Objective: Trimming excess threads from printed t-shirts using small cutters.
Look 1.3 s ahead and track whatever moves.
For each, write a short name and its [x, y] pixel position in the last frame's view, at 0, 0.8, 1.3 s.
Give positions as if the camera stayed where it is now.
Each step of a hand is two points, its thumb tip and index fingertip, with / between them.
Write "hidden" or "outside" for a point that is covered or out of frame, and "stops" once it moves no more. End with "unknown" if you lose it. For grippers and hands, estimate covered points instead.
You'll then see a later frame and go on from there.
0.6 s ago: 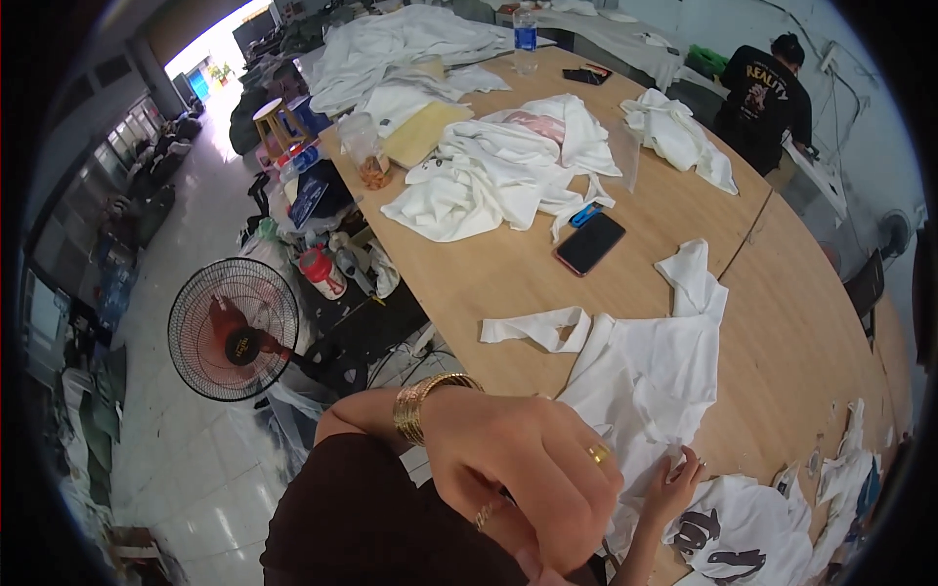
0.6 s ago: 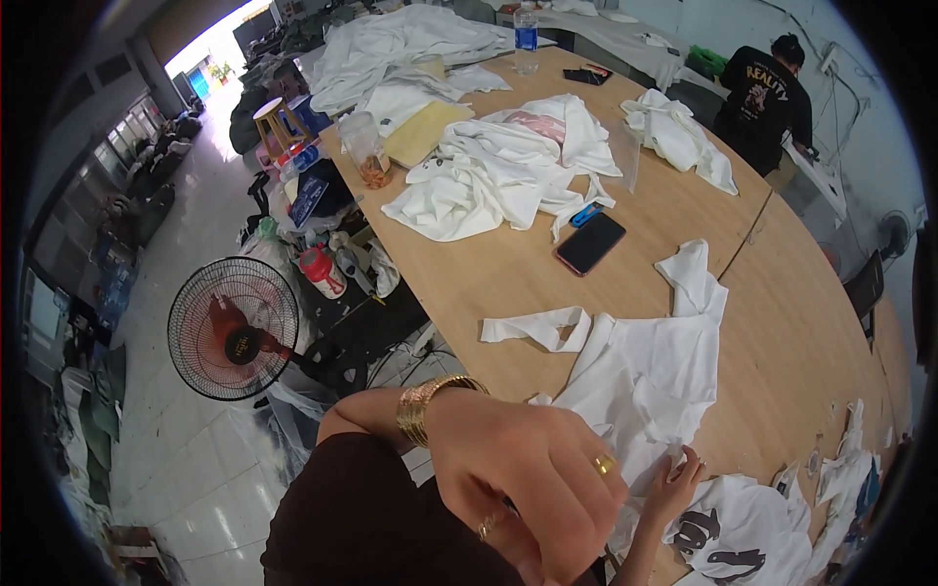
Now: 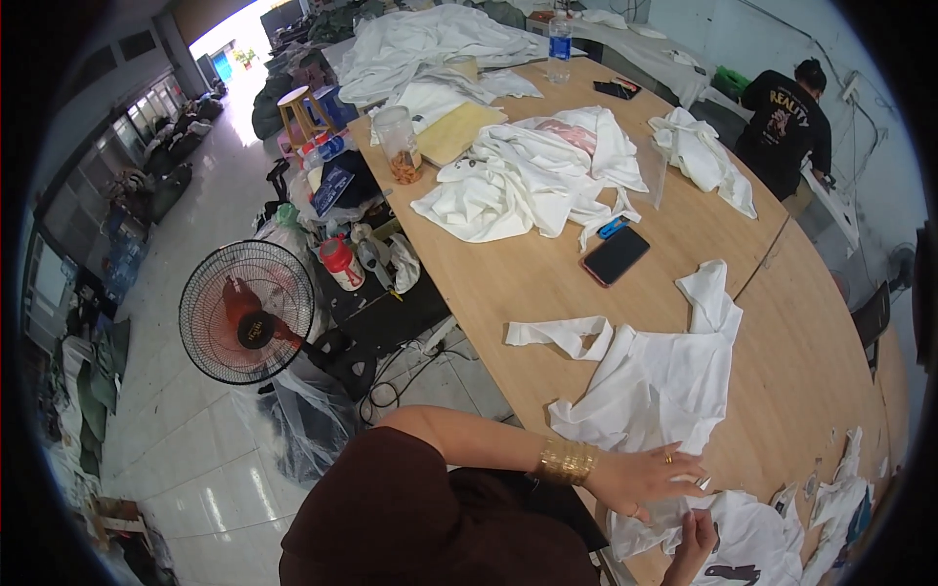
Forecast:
white garment with long ties: [655, 393] [704, 460] [696, 454]
left hand: [673, 514]/[692, 496] [653, 560]/[654, 553] [650, 543]/[662, 550]
right hand: [692, 519]/[686, 524] [653, 585]/[646, 584] [624, 578]/[641, 582]

